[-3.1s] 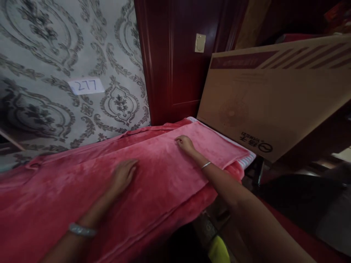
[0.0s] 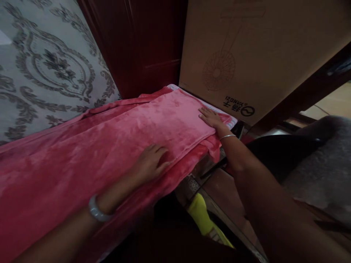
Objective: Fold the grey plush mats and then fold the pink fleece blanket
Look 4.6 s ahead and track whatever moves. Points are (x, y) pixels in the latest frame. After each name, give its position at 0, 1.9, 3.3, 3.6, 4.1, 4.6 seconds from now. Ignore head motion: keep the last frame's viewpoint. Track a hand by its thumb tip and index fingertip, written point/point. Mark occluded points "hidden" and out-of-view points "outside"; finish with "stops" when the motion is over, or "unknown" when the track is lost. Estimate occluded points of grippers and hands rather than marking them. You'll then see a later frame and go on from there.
pink fleece blanket: (93, 172) (98, 183) (75, 206) (75, 206) (68, 214) (45, 221)
left hand: (168, 161)/(167, 152) (83, 249)/(91, 225) outside outside outside outside
right hand: (198, 116)/(198, 110) (187, 125)/(184, 117) (140, 198)/(121, 201) (141, 201)/(125, 200) (112, 223)/(92, 234) (69, 259)/(58, 252)

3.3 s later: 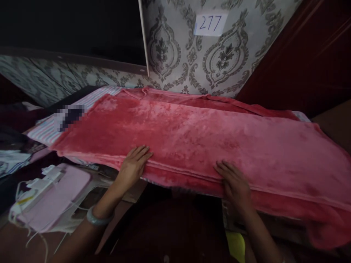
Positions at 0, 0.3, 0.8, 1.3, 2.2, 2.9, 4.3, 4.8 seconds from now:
pink fleece blanket: (189, 142) (190, 143) (181, 143) (178, 138) (182, 140) (183, 138) (184, 138) (182, 140)
left hand: (145, 160)/(154, 153) (142, 162)/(149, 155) (120, 161)/(126, 154) (106, 158)/(112, 150) (109, 141)/(104, 131) (119, 109)/(114, 103) (132, 112)/(129, 107) (130, 111)/(129, 108)
right hand: (225, 177)/(215, 166) (224, 179)/(216, 168) (192, 171)/(179, 165) (178, 165)/(172, 157) (165, 165)/(159, 153) (174, 139)/(172, 130) stops

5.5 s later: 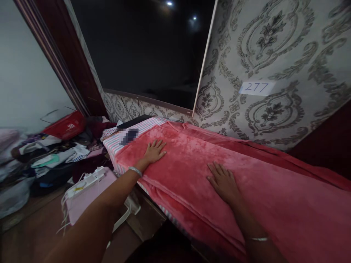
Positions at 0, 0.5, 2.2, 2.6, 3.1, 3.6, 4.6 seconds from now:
pink fleece blanket: (219, 183) (218, 182) (241, 193) (254, 201) (261, 205) (267, 206) (280, 213)
left hand: (165, 152)/(165, 143) (141, 166)/(142, 158) unknown
right hand: (209, 176)/(208, 166) (210, 176)/(208, 166) (215, 170)/(215, 159) (220, 166)/(220, 156) (221, 154)/(223, 145) (237, 159)/(237, 149) (237, 160)/(236, 151)

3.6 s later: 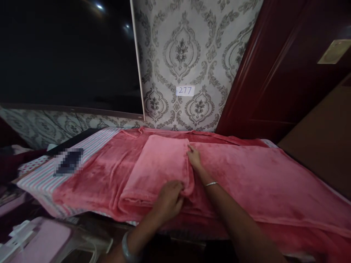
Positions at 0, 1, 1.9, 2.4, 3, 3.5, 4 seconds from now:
pink fleece blanket: (208, 177) (216, 178) (209, 179) stops
left hand: (178, 197)/(186, 192) (180, 210)/(192, 195) (188, 202)/(195, 194) (185, 212)/(188, 205) (144, 201)/(147, 201) (137, 205)/(142, 198) (134, 212)/(139, 210)
right hand: (187, 150)/(186, 142) (188, 151)/(186, 144) (190, 173)/(191, 160) (186, 166)/(184, 156) (187, 169)/(186, 159) (186, 174)/(185, 164) (187, 186)/(187, 171)

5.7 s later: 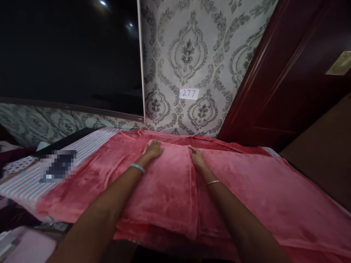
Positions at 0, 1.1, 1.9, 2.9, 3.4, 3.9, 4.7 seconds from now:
left hand: (162, 150)/(161, 145) (152, 148)/(149, 150) (148, 154)/(145, 149) (145, 155)/(142, 151) (142, 165)/(141, 157) (160, 198)/(160, 178) (161, 187)/(161, 176)
right hand: (189, 153)/(188, 146) (187, 155)/(186, 148) (185, 156)/(185, 146) (185, 162)/(188, 151) unknown

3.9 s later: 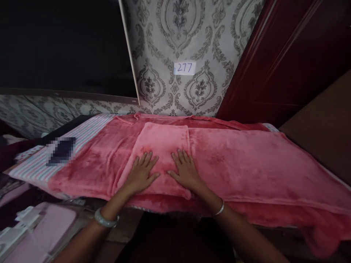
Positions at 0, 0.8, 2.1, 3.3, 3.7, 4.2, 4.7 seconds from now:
left hand: (158, 173)/(158, 157) (158, 164)/(158, 155) (168, 133)/(167, 128) (179, 167)/(181, 153) (179, 165)/(179, 151) (154, 155)/(152, 145) (167, 177)/(165, 162)
right hand: (167, 172)/(172, 154) (177, 142)/(177, 136) (179, 135)/(179, 127) (179, 138)/(180, 132) (180, 138)/(180, 133) (173, 154)/(174, 144) (170, 170)/(172, 155)

